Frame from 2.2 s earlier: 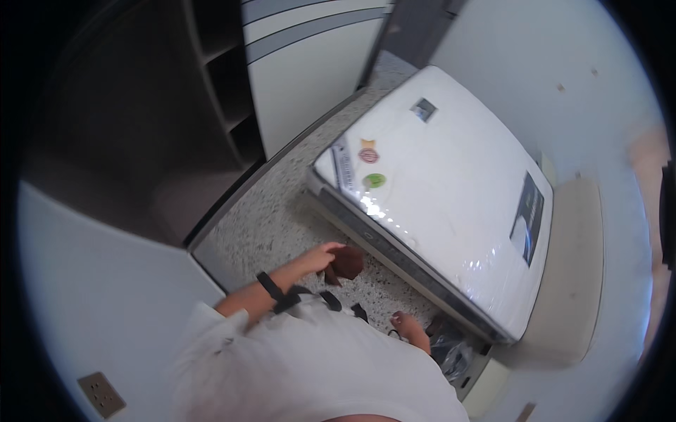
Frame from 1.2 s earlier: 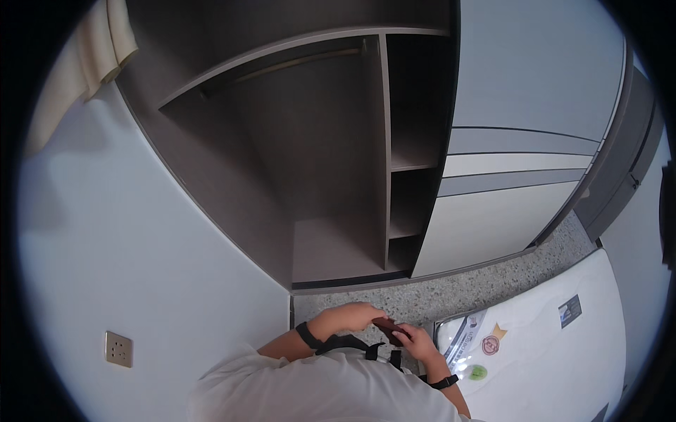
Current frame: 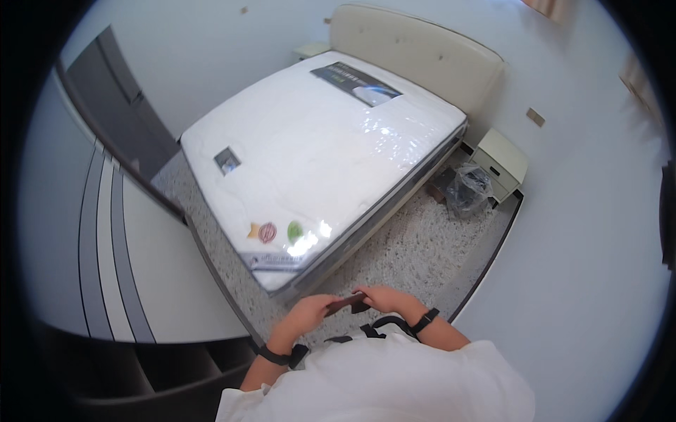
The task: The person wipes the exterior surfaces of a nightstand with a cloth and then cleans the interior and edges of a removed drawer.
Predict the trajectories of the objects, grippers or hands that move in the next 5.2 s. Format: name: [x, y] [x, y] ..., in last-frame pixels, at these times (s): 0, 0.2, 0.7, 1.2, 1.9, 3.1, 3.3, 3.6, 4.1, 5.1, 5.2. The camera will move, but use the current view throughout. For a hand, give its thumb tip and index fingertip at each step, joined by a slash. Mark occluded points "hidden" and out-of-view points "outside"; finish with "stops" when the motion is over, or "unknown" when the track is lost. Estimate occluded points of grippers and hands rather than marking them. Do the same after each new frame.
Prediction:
brown cloth: [350, 303] [389, 284] [462, 247] [500, 287] [520, 227] [489, 150] [490, 148] [494, 139] [512, 150] [504, 152] [503, 152]
left hand: [329, 306]/[340, 299] [382, 278]/[391, 274] [461, 237]/[467, 236] [459, 194]/[457, 196] [470, 178]/[467, 181] [455, 122]/[450, 114] stops
right hand: [365, 303]/[356, 294] [402, 290]/[393, 283] [456, 252]/[454, 256] [500, 283]/[498, 287] [528, 227]/[524, 226] [484, 154]/[484, 150] [485, 152]/[486, 148] [489, 142]/[489, 136] [515, 152]/[514, 148] [497, 140]/[496, 134] [508, 149]/[505, 141]

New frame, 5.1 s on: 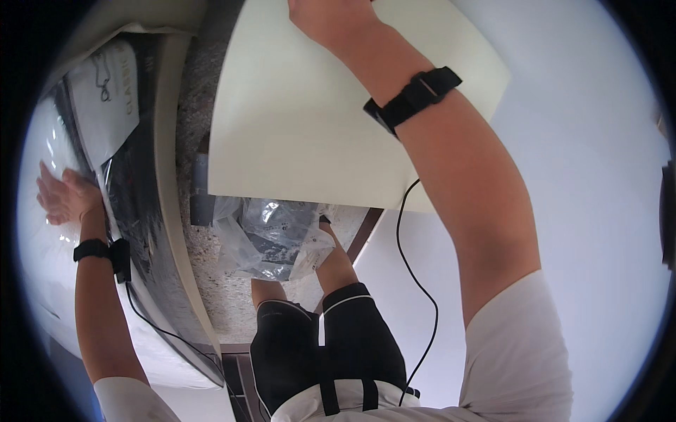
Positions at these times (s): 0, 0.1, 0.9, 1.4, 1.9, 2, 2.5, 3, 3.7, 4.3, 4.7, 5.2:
brown cloth: [363, 34] [356, 39] [484, 92] [313, 17] [445, 110] [446, 113] [431, 111] [427, 113] [429, 118] stops
left hand: [68, 171]/[43, 160] [65, 176]/[42, 164] [70, 168]/[48, 155] [70, 166]/[46, 157] [70, 166]/[48, 155] [70, 164]/[47, 153] [56, 172]/[35, 169] [192, 155]/[194, 151] [195, 180]/[196, 179] [193, 184]/[195, 185] [192, 183]/[194, 183] [199, 184]/[201, 186]
right hand: outside [386, 6]/outside [489, 66]/[487, 59] [295, 38]/outside [427, 136]/[439, 113] [425, 142]/[441, 121] [406, 137]/[421, 116] [404, 141]/[418, 119] stops

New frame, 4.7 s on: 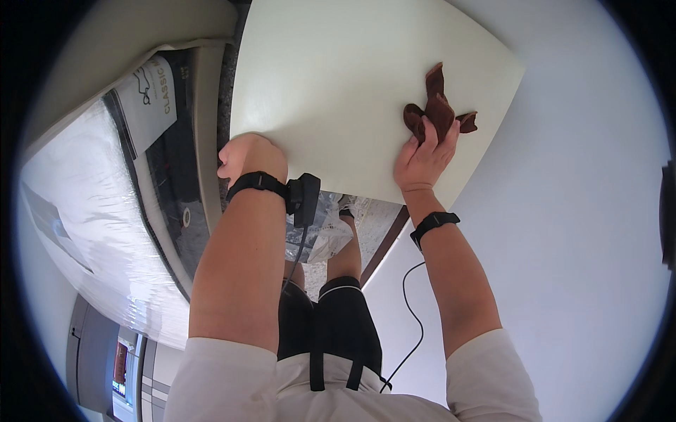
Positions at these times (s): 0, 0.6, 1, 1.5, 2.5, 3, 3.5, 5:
brown cloth: [437, 110] [438, 109] [436, 112] [527, 83] [453, 47] [274, 53] [448, 95] [380, 122]
left hand: [222, 165]/[226, 166] [229, 166]/[233, 168] [230, 157]/[231, 161] [254, 156]/[230, 157] [257, 153]/[231, 158] [254, 145]/[232, 150] [257, 147]/[235, 153] [277, 173]/[259, 157]
right hand: [414, 138]/[428, 116] [415, 138]/[428, 115] [413, 139]/[425, 117] [530, 92]/[534, 79] [473, 79]/[454, 54] [262, 99]/[243, 85] [469, 143]/[452, 123] [413, 185]/[416, 176]

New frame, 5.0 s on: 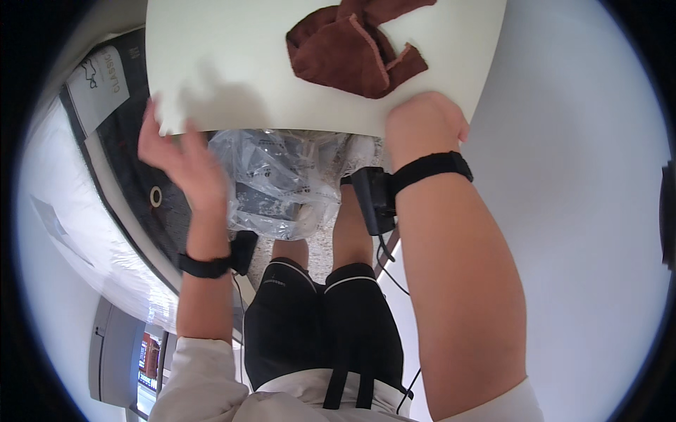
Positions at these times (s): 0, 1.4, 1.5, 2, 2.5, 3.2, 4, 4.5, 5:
brown cloth: [349, 49] [333, 52] [350, 51] [327, 85] [327, 85] [440, 68] [424, 98] [204, 122] hidden
left hand: [189, 115]/[167, 99] [367, 120]/[379, 76] [382, 128]/[398, 84] [178, 84]/[158, 54] [188, 50]/[159, 43] [186, 53]/[157, 45] [190, 47]/[161, 40] [202, 201]/[196, 187] [202, 194]/[195, 178]
right hand: [409, 125]/[413, 114] [434, 114]/[434, 110] [433, 113]/[433, 110] [434, 117]/[436, 108] [449, 124]/[453, 122] [435, 117]/[410, 82] [413, 129]/[390, 101] [207, 114]/[176, 118] unknown

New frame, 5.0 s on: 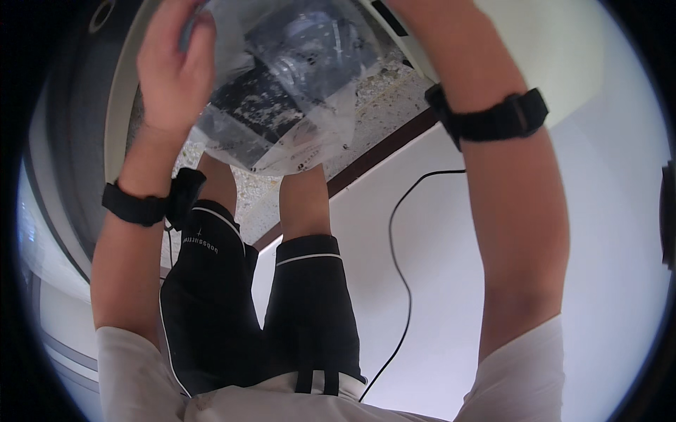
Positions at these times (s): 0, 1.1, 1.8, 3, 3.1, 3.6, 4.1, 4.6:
brown cloth: hidden [485, 173] [575, 77] [586, 92] [575, 89] [484, 36] [510, 73] [460, 52]
left hand: [202, 20]/outside [558, 35]/[574, 21] [555, 36]/[570, 18] [552, 31]/[572, 17] [554, 32]/[573, 17] [551, 32]/[568, 16] [554, 30]/[572, 16] [556, 36]/[571, 18]

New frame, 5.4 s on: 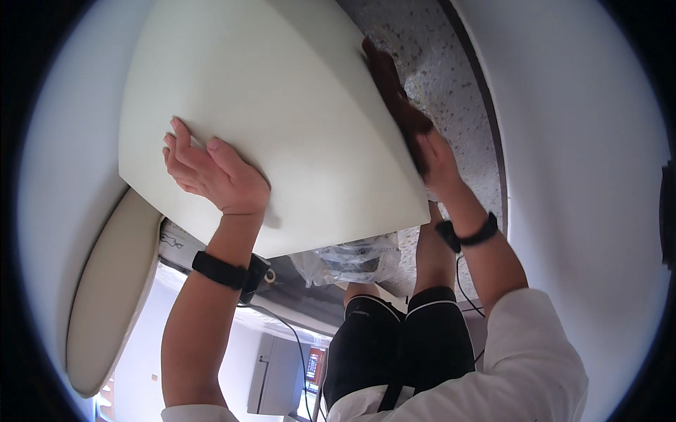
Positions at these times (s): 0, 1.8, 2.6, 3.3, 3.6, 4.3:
brown cloth: [400, 103] [403, 92] [449, 54] [437, 79] [435, 81] hidden
dark trash bin with clear plastic liner: [349, 262] [349, 262] [349, 262] [324, 283] [326, 293] [332, 338]
left hand: [215, 137]/[174, 122] [271, 254]/[246, 236] [384, 254]/[347, 239] [360, 272]/[358, 271] [372, 291]/[369, 290] [365, 329]/[368, 329]
right hand: [414, 132]/[405, 103] [397, 106]/[434, 99] [444, 76]/[479, 58] [436, 102]/[465, 80] [424, 100]/[456, 81] [508, 37]/[506, 24]

